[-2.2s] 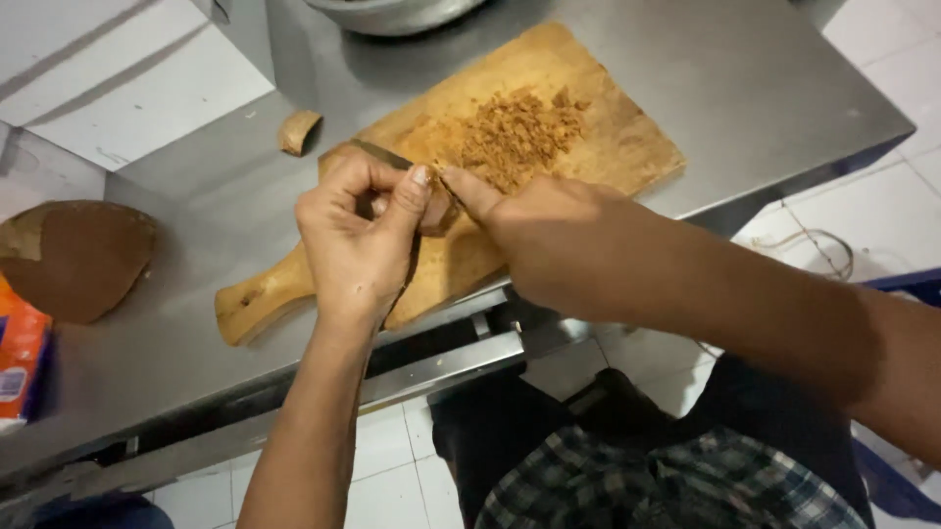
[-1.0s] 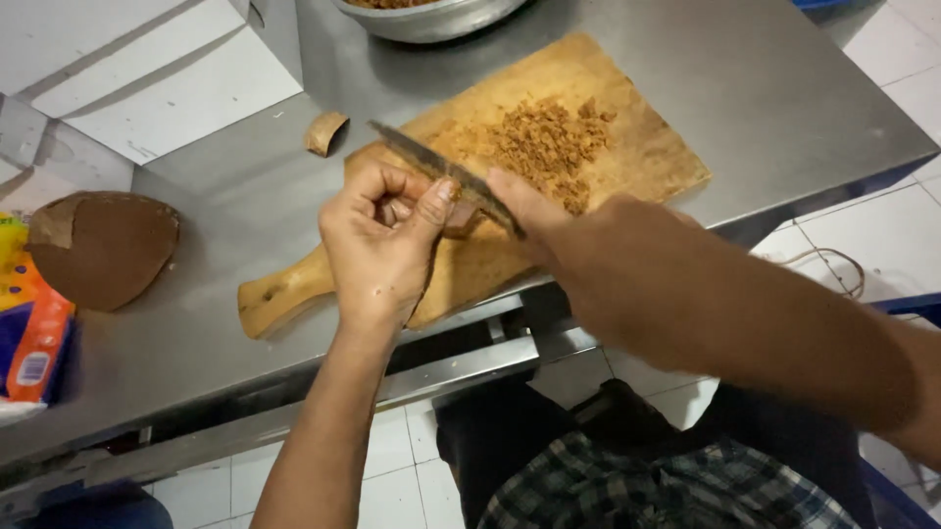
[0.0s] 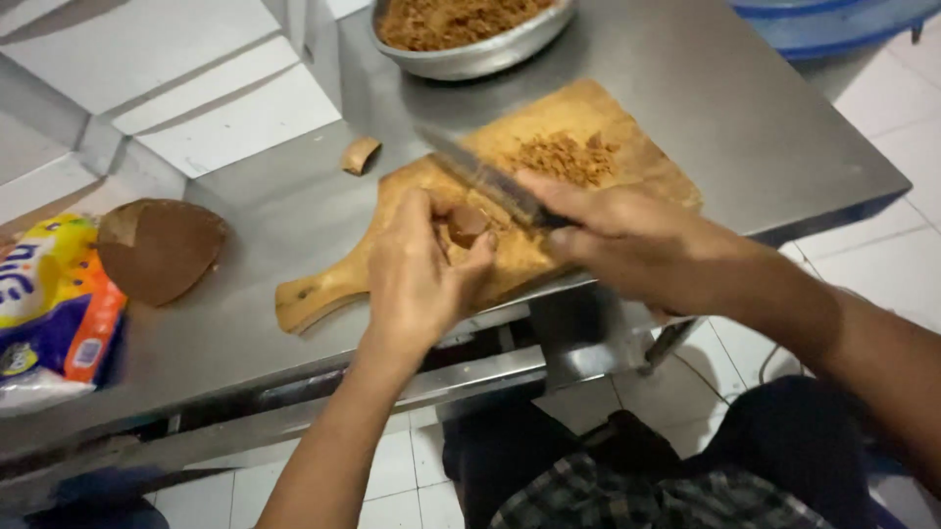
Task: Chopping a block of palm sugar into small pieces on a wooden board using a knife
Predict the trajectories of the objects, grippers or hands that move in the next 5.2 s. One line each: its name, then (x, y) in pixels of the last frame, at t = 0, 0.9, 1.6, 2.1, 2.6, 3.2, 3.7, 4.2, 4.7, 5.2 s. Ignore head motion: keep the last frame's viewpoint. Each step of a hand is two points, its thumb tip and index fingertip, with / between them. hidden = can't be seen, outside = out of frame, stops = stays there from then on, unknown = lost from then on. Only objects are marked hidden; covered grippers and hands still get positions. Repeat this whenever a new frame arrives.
black-handled kitchen knife: (503, 188) (528, 190) (522, 192) (565, 122) (606, 122) (548, 186) (536, 197) (535, 198) (523, 200) (512, 212)
small brown palm sugar chunk: (466, 223) (421, 169) stops
left hand: (485, 240)/(448, 227) (504, 208)/(507, 187) (490, 205)/(495, 210) (616, 254)/(559, 210) (615, 231)/(585, 206) (485, 200)/(495, 187) (493, 209)/(498, 207) (492, 217)/(504, 192) (483, 211)/(495, 206) (482, 216)/(494, 214)
right hand: (549, 234)/(500, 167) (641, 281)/(556, 194) (626, 254)/(539, 182) (618, 170)/(577, 104) (666, 173)/(632, 102) (605, 235)/(566, 175) (596, 235)/(561, 192) (589, 235)/(556, 187) (627, 264)/(541, 187) (623, 287)/(538, 205)

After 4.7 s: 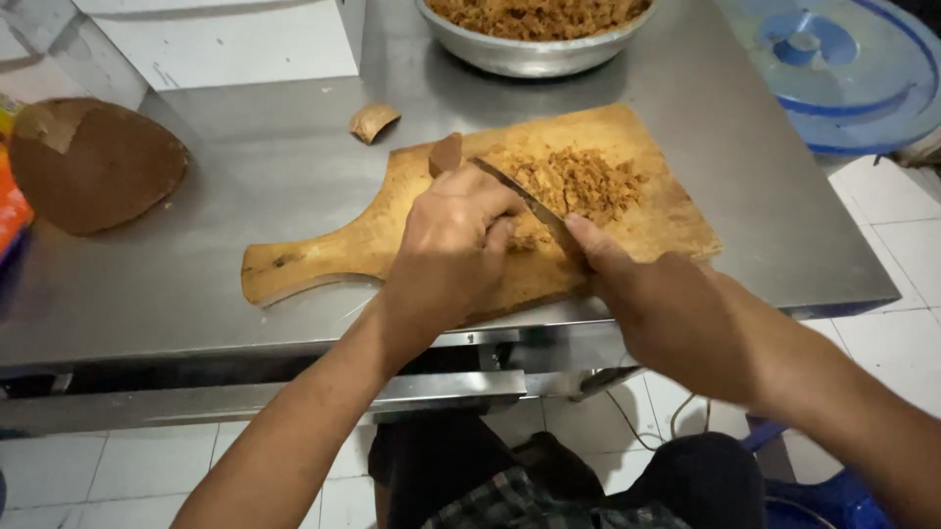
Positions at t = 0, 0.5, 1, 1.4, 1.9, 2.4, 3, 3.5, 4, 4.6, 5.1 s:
black-handled kitchen knife: (547, 219) (535, 229) (540, 236) (535, 239) (529, 246) (536, 254) (555, 251) (569, 212) (592, 210) (567, 253) (585, 217)
small brown palm sugar chunk: (445, 154) (445, 154) (445, 154) (445, 154) (445, 154) (445, 154) (447, 160) (480, 120) (480, 120) (473, 127) (468, 154)
left hand: (506, 221)/(522, 219) (505, 226)/(516, 227) (499, 240)/(514, 227) (501, 236)/(504, 241) (484, 240)/(490, 241) (445, 223)/(463, 206) (455, 167)/(441, 121) (676, 341)/(651, 288) (838, 349)/(803, 314) (471, 121)/(466, 125) (480, 163)/(486, 136)
right hand: (642, 311)/(566, 211) (632, 334)/(563, 229) (613, 318)/(561, 231) (622, 351)/(559, 243) (614, 358)/(547, 246) (619, 320)/(536, 245) (642, 322)/(572, 243) (615, 345)/(592, 311) (626, 405)/(619, 203) (671, 321)/(603, 236) (642, 286)/(600, 212)

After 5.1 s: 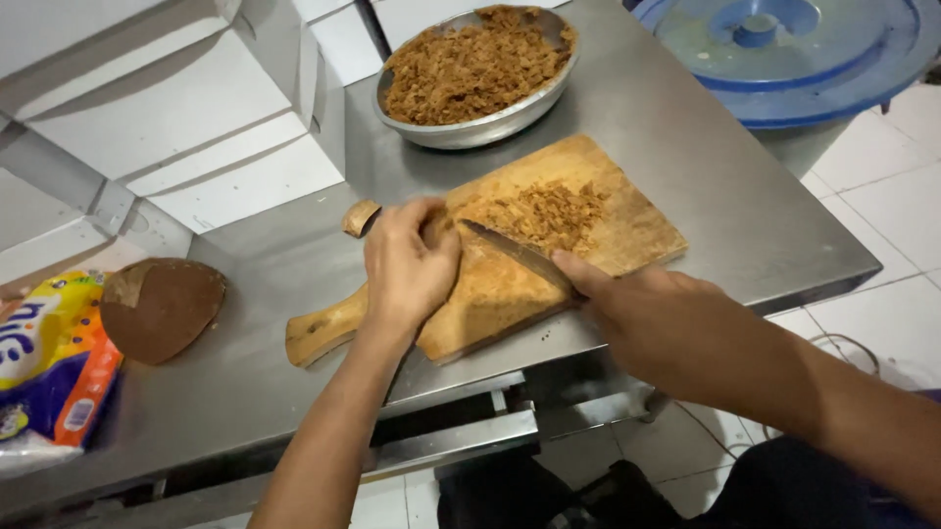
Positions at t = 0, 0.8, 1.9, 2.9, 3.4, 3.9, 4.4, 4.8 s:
black-handled kitchen knife: (535, 262) (514, 255) (503, 244) (517, 247) (514, 256) (511, 256) (513, 254) (505, 252)
small brown palm sugar chunk: (435, 226) (481, 264) stops
left hand: (446, 232)/(447, 207) (483, 238)/(460, 253) (475, 230)/(471, 236) (485, 231)/(464, 252) (478, 234)/(459, 258) (479, 236)/(468, 255) (481, 237)/(472, 253) (476, 240)/(463, 261)
right hand: (596, 312)/(551, 252) (602, 327)/(533, 243) (555, 309)/(516, 249) (568, 288)/(529, 227) (577, 299)/(518, 234) (562, 294)/(518, 231) (547, 296)/(517, 236) (568, 314)/(516, 242)

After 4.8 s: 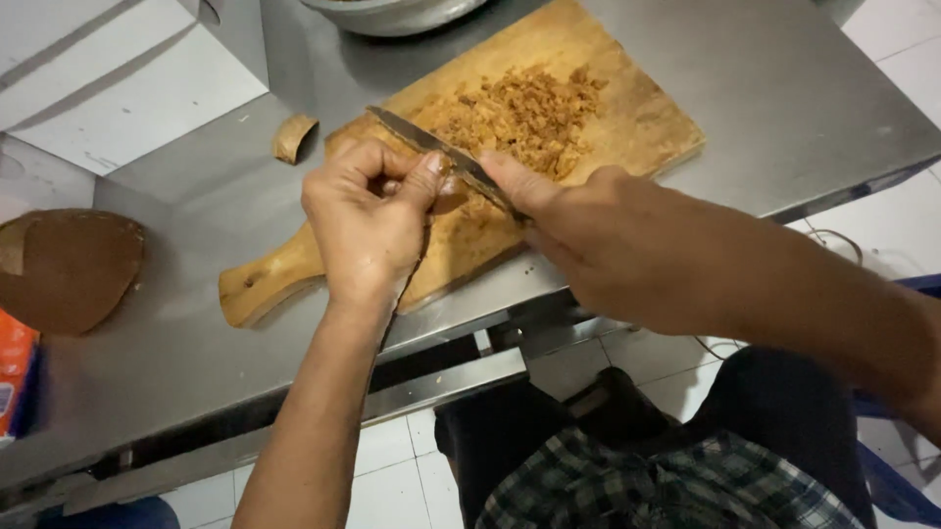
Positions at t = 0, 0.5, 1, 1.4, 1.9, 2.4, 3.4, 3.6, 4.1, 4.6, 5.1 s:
black-handled kitchen knife: (470, 172) (450, 179) (506, 142) (476, 160) (474, 161) (476, 165) (474, 171) (473, 169) (481, 171) (483, 187) (489, 173)
small brown palm sugar chunk: (448, 190) (447, 197) (372, 170) (424, 187) (416, 185) (418, 185) (415, 176) (418, 177) (417, 180) (412, 178) (390, 168)
left hand: (436, 158)/(421, 187) (433, 162)/(423, 187) (397, 177)/(388, 154) (456, 173)/(450, 157) (446, 167)/(434, 161) (445, 174)/(434, 160) (420, 164)/(415, 174) (423, 171)/(412, 186) (421, 176)/(413, 184) (422, 176)/(420, 185) (390, 174)/(411, 137)
right hand: (553, 245)/(484, 157) (552, 247)/(471, 160) (568, 198)/(511, 146) (582, 237)/(499, 150) (586, 245)/(497, 155) (581, 239)/(496, 157) (559, 244)/(504, 152) (563, 258)/(504, 165) (571, 239)/(503, 146) (579, 276)/(505, 179) (590, 248)/(508, 155)

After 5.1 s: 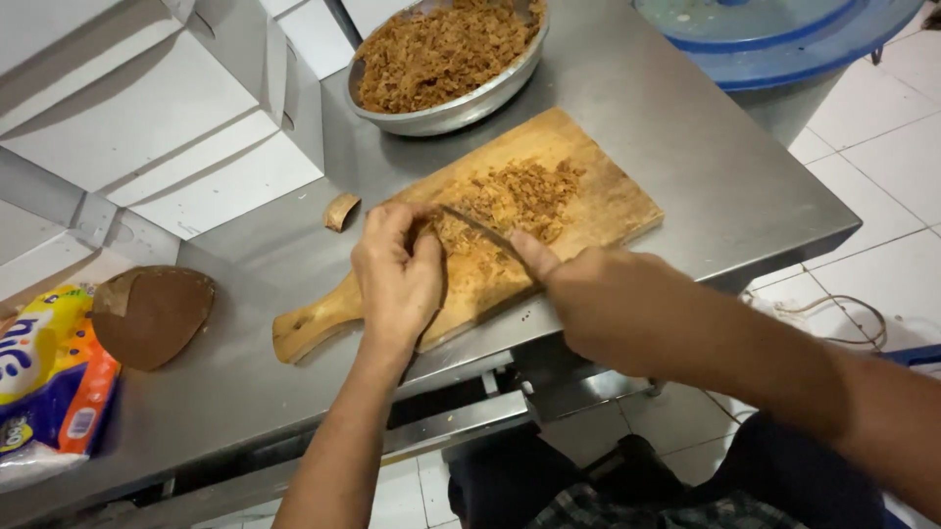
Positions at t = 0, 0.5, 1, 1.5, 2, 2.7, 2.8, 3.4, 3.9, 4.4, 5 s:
black-handled kitchen knife: (497, 240) (476, 256) (498, 231) (494, 248) (490, 242) (487, 241) (482, 240) (476, 240) (485, 222) (489, 216) (485, 224)
small brown palm sugar chunk: (419, 235) (404, 242) (417, 245) (430, 249) (458, 243) (461, 242) (461, 245) (462, 244) (442, 257) (424, 260) (435, 261)
left hand: (419, 240)/(437, 212) (418, 239)/(413, 224) (439, 244)/(424, 224) (448, 248)/(434, 230) (449, 224)/(442, 229) (453, 219)/(434, 255) (454, 217)/(436, 254) (454, 218)/(440, 251) (428, 258)/(427, 241) (444, 251)/(441, 235) (449, 250)/(459, 223)
right hand: (577, 299)/(513, 226) (561, 326)/(506, 262) (557, 285)/(513, 235) (539, 293)/(507, 254) (552, 306)/(509, 245) (537, 300)/(503, 233) (543, 306)/(501, 235) (513, 298)/(490, 224) (527, 274)/(495, 215) (542, 262)/(500, 210) (552, 283)/(505, 208)

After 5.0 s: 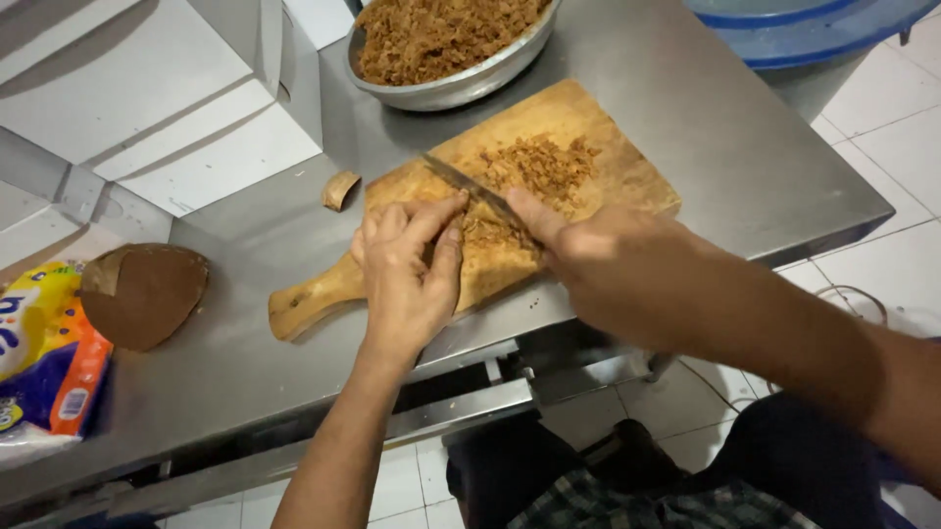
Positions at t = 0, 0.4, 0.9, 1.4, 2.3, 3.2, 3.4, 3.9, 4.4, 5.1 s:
black-handled kitchen knife: (494, 203) (496, 202) (503, 195) (493, 208) (475, 219) (461, 220) (467, 230) (485, 237) (468, 225) (472, 237)
left hand: (455, 229)/(466, 201) (453, 232)/(456, 201) (481, 238)/(477, 230) (457, 237)/(445, 217) (446, 212)/(436, 224) (450, 214)/(444, 226) (451, 215)/(443, 224) (450, 214)/(439, 223) (435, 207)/(430, 220) (438, 209)/(427, 235)
right hand: (564, 265)/(515, 186) (565, 258)/(513, 183) (566, 254)/(522, 178) (545, 268)/(511, 198) (550, 281)/(492, 205) (549, 299)/(487, 221) (551, 299)/(484, 222) (520, 277)/(498, 255) (511, 282)/(478, 239) (514, 284)/(484, 226)

